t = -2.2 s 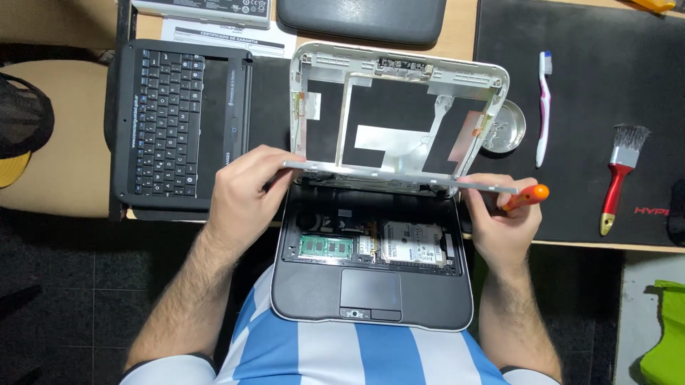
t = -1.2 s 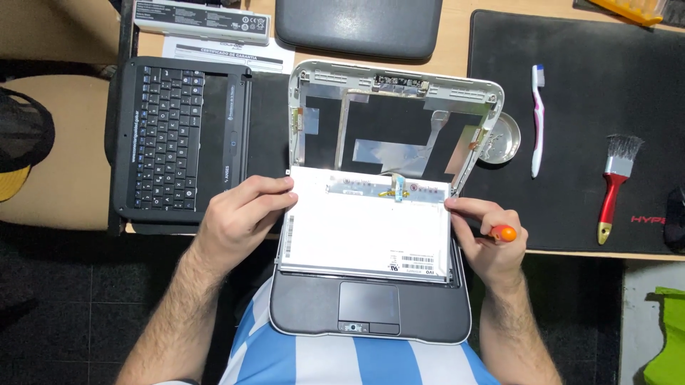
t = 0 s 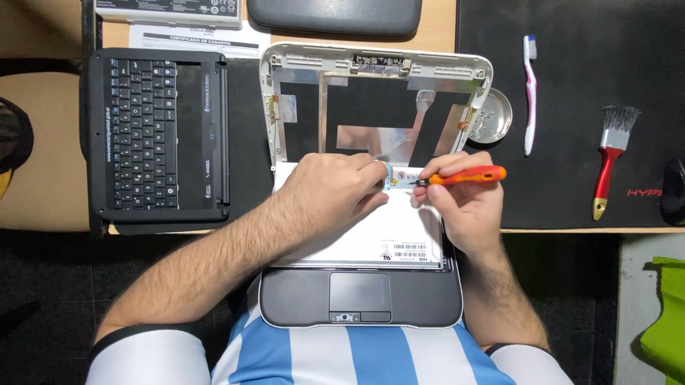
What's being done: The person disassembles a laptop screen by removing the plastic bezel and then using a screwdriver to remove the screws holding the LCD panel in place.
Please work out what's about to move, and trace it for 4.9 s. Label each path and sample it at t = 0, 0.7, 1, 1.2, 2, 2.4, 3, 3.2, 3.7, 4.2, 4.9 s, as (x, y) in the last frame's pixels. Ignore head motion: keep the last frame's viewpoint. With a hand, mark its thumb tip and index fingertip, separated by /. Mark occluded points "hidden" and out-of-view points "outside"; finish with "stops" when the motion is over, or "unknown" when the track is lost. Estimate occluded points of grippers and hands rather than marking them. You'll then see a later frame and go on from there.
orange screwdriver: (460, 176) (445, 180) (444, 185) (443, 189) (441, 194) (444, 188) (432, 186) (431, 187) (434, 188) (431, 192) (466, 188)
left hand: (384, 191)/(375, 178) (375, 174)/(374, 172) (377, 175)/(374, 173) (376, 175)/(375, 173) (377, 175)/(375, 173) (374, 174)/(374, 171) (373, 171)/(373, 172) (372, 171)/(372, 172) (373, 172)/(372, 173) (377, 177)/(376, 175) (372, 168)/(374, 167)
right hand: (426, 186)/(445, 175) (413, 183)/(433, 173) (408, 187)/(427, 175) (406, 191)/(428, 178) (407, 194)/(424, 184) (411, 192)/(427, 182) (401, 190)/(421, 178) (400, 192)/(420, 180) (399, 190)/(420, 181) (398, 196)/(417, 185) (435, 180)/(466, 169)

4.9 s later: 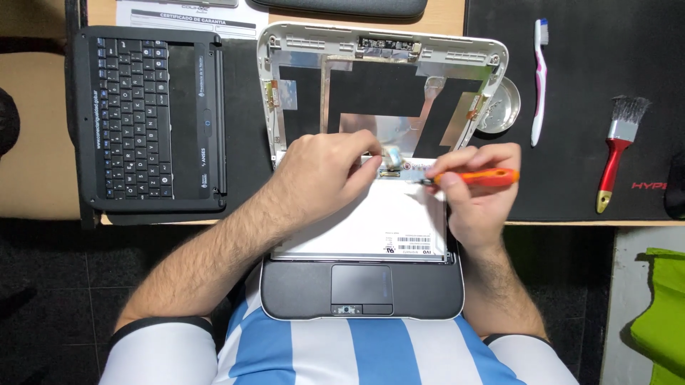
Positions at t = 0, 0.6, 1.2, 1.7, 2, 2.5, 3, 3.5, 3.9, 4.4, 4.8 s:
LCD panel: (364, 214) (362, 205) (364, 192) (461, 162) (663, 68) (622, 44) stops
orange screwdriver: (473, 179) (466, 165) stops
opened laptop with white lid: (368, 134) (368, 134) (368, 134) (368, 134) (357, 182) (351, 176) (348, 173) (358, 175) (354, 176) (346, 175) (355, 174)
red-handled paintbrush: (618, 148) (618, 148) (618, 148) (618, 148) (618, 148) (618, 148) (624, 148) (642, 162) (637, 160) (528, 78) (527, 84)
left hand: (376, 157)/(378, 155) (268, 180)/(284, 184) (279, 194)/(280, 190) (274, 148)/(279, 139) (256, 135)/(270, 122) (247, 129)/(264, 137) (243, 135)/(258, 143) (258, 129)/(256, 160) (255, 132)/(257, 159) (245, 136)/(260, 141) (257, 131)/(260, 157)
right hand: (442, 170)/(474, 159) (454, 178)/(473, 131) (448, 197)/(446, 191) (535, 201)/(529, 187) (649, 148)/(653, 132) (587, 118)/(600, 108) (596, 161)/(634, 148) (641, 185)/(659, 159) (627, 185)/(642, 171) (527, 94)/(539, 79) (566, 108)/(589, 78)

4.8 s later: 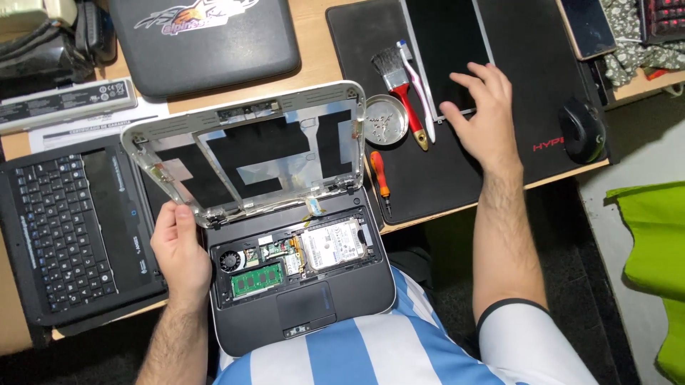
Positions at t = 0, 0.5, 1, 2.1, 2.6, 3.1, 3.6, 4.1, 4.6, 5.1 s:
LCD panel: (446, 45) (456, 45) (498, 37) (494, 44) stops
opened laptop with white lid: (285, 216) (284, 215) (283, 215) (281, 211) (274, 181) (274, 180) (277, 178) (271, 181) (267, 168) (268, 162)
left hand: (181, 206)/(192, 227) (180, 205)/(187, 232) (179, 207)/(185, 233) (200, 257)/(181, 217) (215, 223)/(175, 186) (262, 212)/(219, 172) (280, 216)/(222, 161) (241, 241)/(204, 202) (224, 223)/(204, 191) (210, 217)/(200, 192)
right hand: (446, 105)/(452, 77) (441, 104)/(470, 74) (478, 88)/(502, 60) (359, 244)/(365, 167) (324, 208)/(358, 141) (292, 206)/(304, 152) (284, 212)/(294, 152) (310, 235)/(316, 181) (307, 215)/(318, 165) (375, 181)/(393, 163)

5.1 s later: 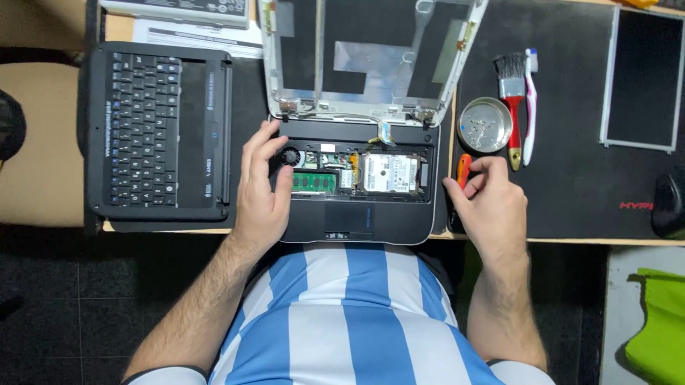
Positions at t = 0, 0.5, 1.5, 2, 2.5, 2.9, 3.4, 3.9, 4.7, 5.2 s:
orange screwdriver: (461, 178) (481, 144) (455, 143) (455, 138) (455, 143) (455, 141) (451, 136) (453, 138) (455, 134) (523, 128)
left hand: (287, 165)/(287, 136) (293, 170)/(293, 145) (303, 170)/(294, 151) stops
right hand: (448, 182)/(474, 169) (467, 148)/(517, 115) (434, 142)/(474, 133) (473, 136)/(466, 124) (463, 137)/(464, 131) (462, 134)/(466, 129) (474, 130)/(445, 123) (480, 131)/(450, 118) (449, 135)/(450, 124) (548, 127)/(537, 112)

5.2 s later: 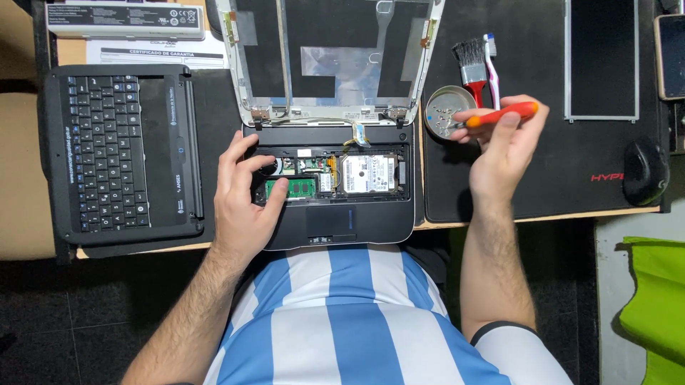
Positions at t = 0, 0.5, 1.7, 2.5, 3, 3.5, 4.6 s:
orange screwdriver: (495, 117) (503, 114) (431, 195) (428, 195) (432, 199) (425, 199) (430, 187)
right hand: (518, 114)/(507, 99) (487, 109)/(486, 109) (412, 192)/(449, 180) (453, 186)/(424, 181) (434, 209)/(437, 184) (434, 195)/(415, 191) (450, 185)/(426, 175)

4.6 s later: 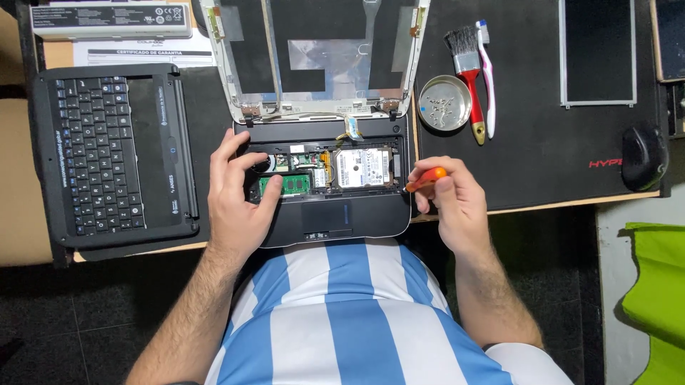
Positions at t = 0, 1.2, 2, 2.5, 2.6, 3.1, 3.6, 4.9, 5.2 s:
orange screwdriver: (425, 180) (507, 132) (378, 152) (336, 183) (333, 185) (323, 191) (316, 197) (320, 188) (320, 189)
right hand: (445, 177)/(420, 167) (488, 121)/(495, 120) (363, 160)/(392, 126) (330, 191)/(333, 165) (328, 191)/(329, 168) (323, 191)/(316, 175) (317, 201)/(304, 193) (335, 178)/(310, 186) (331, 181)/(313, 185)

